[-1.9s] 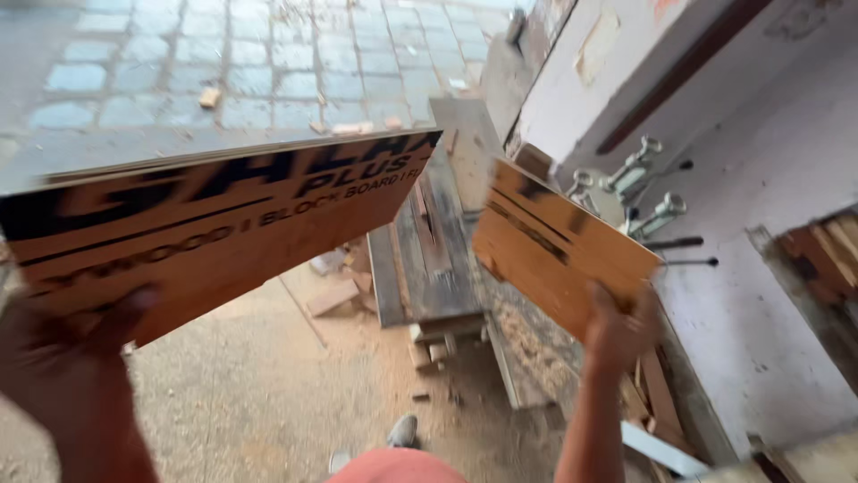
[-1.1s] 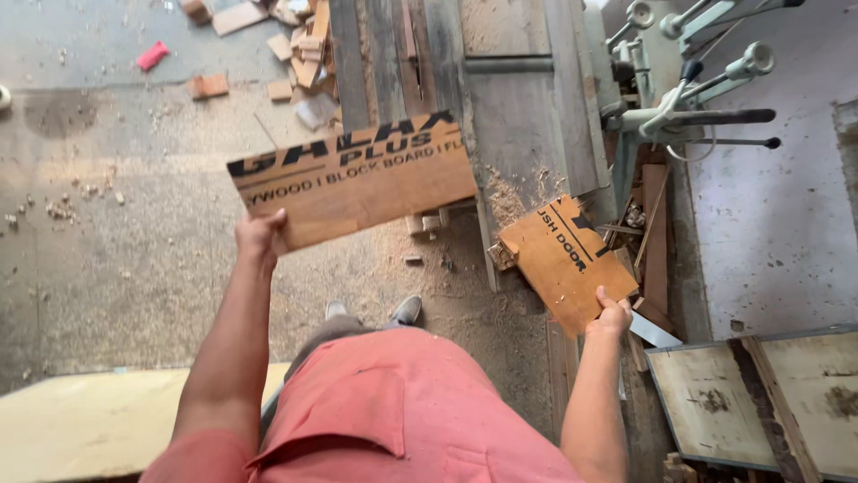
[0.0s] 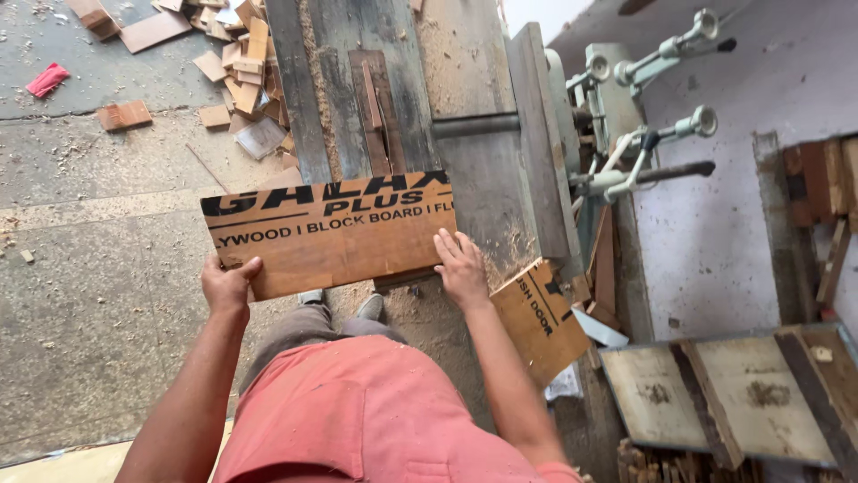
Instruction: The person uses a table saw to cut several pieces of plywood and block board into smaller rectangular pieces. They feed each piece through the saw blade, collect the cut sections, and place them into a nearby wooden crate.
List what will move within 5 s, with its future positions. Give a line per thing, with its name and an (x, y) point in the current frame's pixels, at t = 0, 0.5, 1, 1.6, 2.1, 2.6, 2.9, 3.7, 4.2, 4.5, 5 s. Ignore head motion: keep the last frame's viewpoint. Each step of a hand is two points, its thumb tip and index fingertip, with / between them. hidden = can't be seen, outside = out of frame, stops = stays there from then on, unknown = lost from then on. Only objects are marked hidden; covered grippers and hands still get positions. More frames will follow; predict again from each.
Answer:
plywood board printed GALAXY PLUS: (332, 232) (332, 210) (323, 160) (309, 116) (246, 159) (353, 252) (373, 233) (363, 187) (356, 149) (351, 131) (315, 104)
small plywood piece printed ARD I FL: hidden hidden hidden (410, 121) (402, 58) (386, 30) stops
left hand: (262, 251)/(239, 241) (261, 225)/(240, 217) (248, 172)/(226, 165) (236, 127)/(214, 121) (191, 168)/(180, 153) (307, 268)/(288, 258) (332, 251)/(309, 247) (323, 205)/(300, 209) (317, 163)/(295, 164) (312, 145)/(286, 144) (304, 115)/(280, 117)
right hand: (436, 267)/(437, 236) (432, 236)/(432, 209) (424, 192)/(423, 165) (418, 149)/(415, 120) (414, 72)/(402, 44) (429, 285)/(431, 248) (435, 270)/(433, 239) (429, 223)/(425, 194) (425, 190)/(419, 158) (421, 173)/(415, 141) (417, 141)/(409, 108)

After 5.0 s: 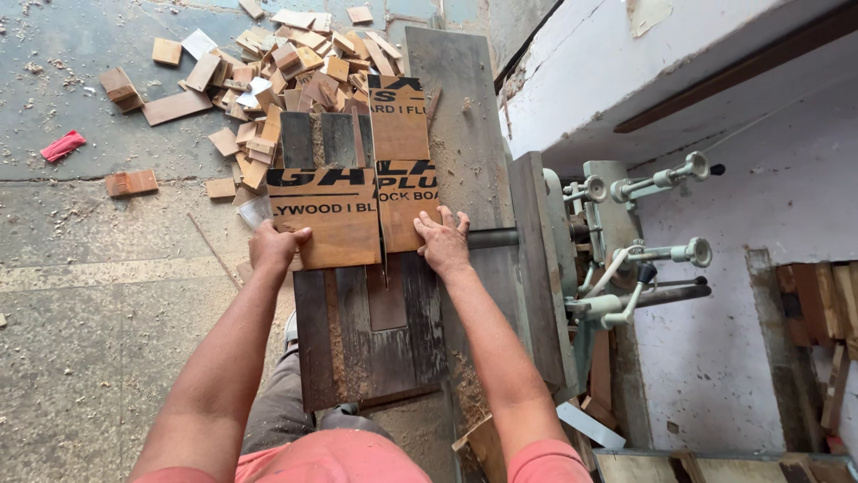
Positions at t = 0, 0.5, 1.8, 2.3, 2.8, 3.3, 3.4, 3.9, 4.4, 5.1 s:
plywood board printed GALAXY PLUS: (324, 217) (262, 197) (119, 189) (158, 264) (192, 331) (222, 390) (212, 385) (187, 347) (239, 375) (367, 373)
small plywood piece printed ARD I FL: (398, 118) (398, 118) (396, 106) (518, 219) (520, 458) (513, 471) stops
small plywood piece printed PLU OCK BOA: (408, 205) (407, 185) (400, 189) (400, 189) (400, 189) (400, 189) (400, 189) (402, 188) (512, 261) (535, 432)
left hand: (312, 230)/(289, 228) (231, 204)/(220, 187) (86, 246)/(43, 236) unknown
right hand: (422, 250)/(417, 219) (429, 224)/(420, 203) (403, 112)/(412, 115) (557, 243)/(560, 231) outside/(553, 472) (464, 281)/(467, 247) (438, 242)/(440, 203) (390, 162)/(414, 149) (530, 232)/(533, 227) (551, 420)/(571, 402)

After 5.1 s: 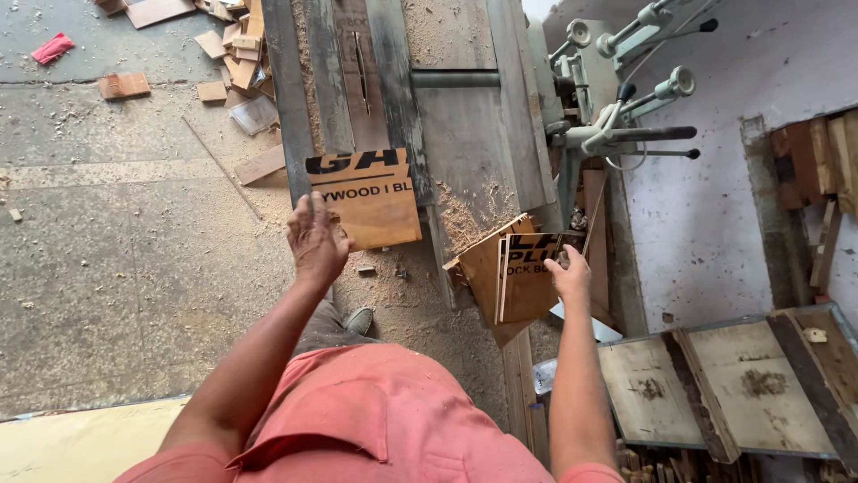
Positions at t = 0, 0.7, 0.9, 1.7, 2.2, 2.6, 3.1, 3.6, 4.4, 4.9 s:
plywood board printed GALAXY PLUS: (365, 199) (366, 175) (367, 161) (362, 127) (357, 89) (331, 51) outside (322, 15) (276, 160) (311, 209)
narrow plywood piece printed D I BL: hidden hidden hidden hidden hidden (381, 59) (380, 8) (383, 15) (293, 109) (347, 200)
left hand: (353, 245)/(319, 195) (354, 215)/(355, 184) (353, 200)/(356, 171) (351, 179)/(352, 139) (346, 139)/(349, 99) (340, 105)/(341, 65) outside outside (260, 152)/(261, 150) (297, 202)/(287, 192)
right hand: (547, 257)/(566, 240) (411, 220)/(404, 187) (412, 205)/(403, 174) (408, 175)/(401, 143) (403, 139)/(395, 108) (400, 107)/(392, 77) (400, 36)/(392, 17) (360, 7)/outside (333, 136)/(310, 60) (356, 219)/(333, 182)

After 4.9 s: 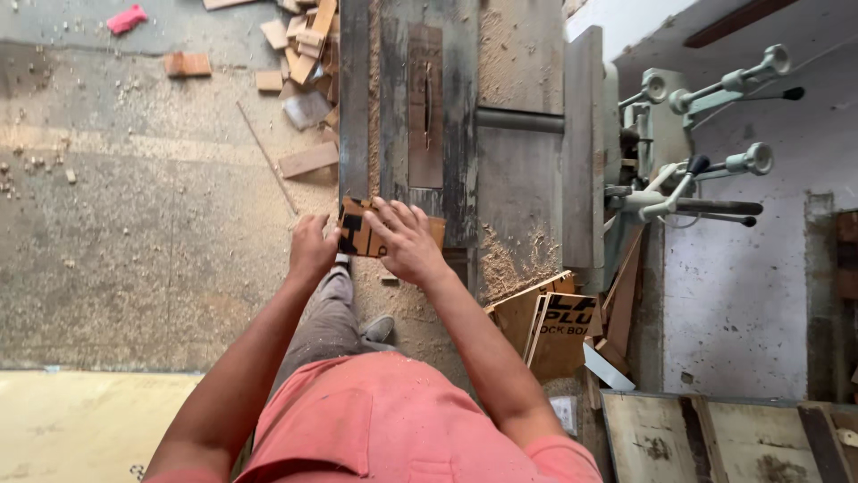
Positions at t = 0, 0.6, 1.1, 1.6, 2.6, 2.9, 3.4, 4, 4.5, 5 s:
plywood board printed GALAXY PLUS: (354, 233) (400, 235) (410, 216) (416, 180) (418, 114) (418, 93) outside hidden hidden hidden
narrow plywood piece printed D I BL: (391, 231) (405, 223) (416, 201) (421, 168) (422, 103) (424, 81) outside hidden hidden hidden
left hand: (342, 224)/(333, 212) (365, 220)/(358, 218) (380, 195)/(371, 193) (387, 162)/(377, 159) (380, 93)/(378, 91) (381, 67)/(377, 65) outside (290, 180)/(280, 158) (290, 263)/(286, 246) (322, 286)/(322, 263)
right hand: (396, 251)/(380, 212) (435, 236)/(452, 229) (445, 213)/(463, 205) (451, 180)/(468, 174) (451, 118)/(465, 118) (452, 100)/(467, 100) outside (633, 327)/(656, 322) (503, 354)/(569, 341) (522, 359)/(590, 340)

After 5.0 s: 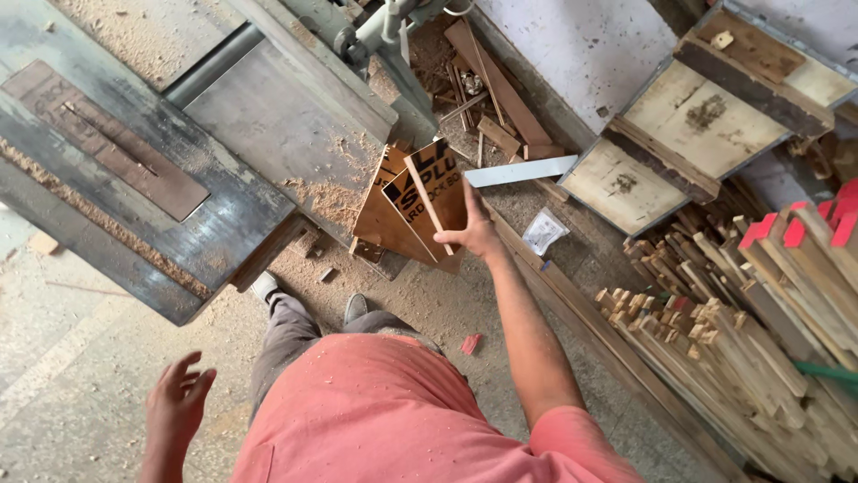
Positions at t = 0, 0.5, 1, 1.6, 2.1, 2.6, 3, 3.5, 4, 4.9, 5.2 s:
small plywood piece printed PLU OCK BOA: (440, 195) (428, 208) (443, 215) (292, 251) (179, 232) (179, 216) (151, 190) (125, 164) (92, 139) outside hidden
left hand: (216, 362)/(200, 345) (388, 226)/(384, 201) (414, 201)/(409, 170) (266, 273)/(243, 265) (198, 263)/(117, 246) (175, 266)/(163, 243) (143, 239)/(126, 213) (123, 224)/(100, 193) (89, 205)/(66, 169) outside outside
right hand: (434, 242)/(468, 173) (430, 245)/(467, 205) (448, 233)/(457, 231) (348, 233)/(354, 213) (249, 202)/(246, 163) (272, 201)/(243, 183) (249, 176)/(215, 162) (225, 158)/(194, 140) (199, 134)/(166, 117) outside (248, 45)/outside

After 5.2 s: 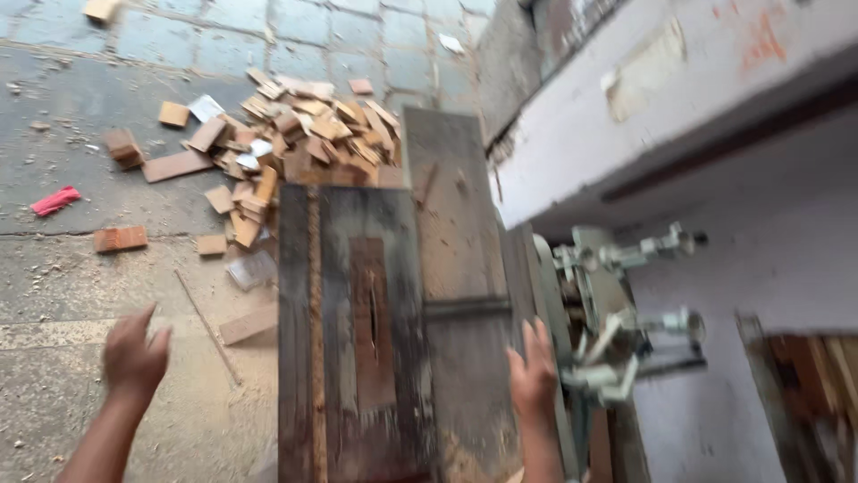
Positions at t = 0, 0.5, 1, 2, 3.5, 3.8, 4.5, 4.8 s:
plywood piece printed USH DOOR: outside outside outside outside (367, 390) (367, 370) (364, 328) (363, 307)
left hand: (169, 319)/(158, 300) outside outside outside/(306, 472) (340, 409)/(306, 376) (338, 389)/(291, 354) (334, 339)/(315, 324) (332, 317)/(315, 302)
right hand: (511, 350)/(527, 324) outside outside outside/(457, 482) (413, 431)/(420, 404) (412, 412)/(418, 388) (424, 392)/(432, 369) (453, 454)/(462, 432)

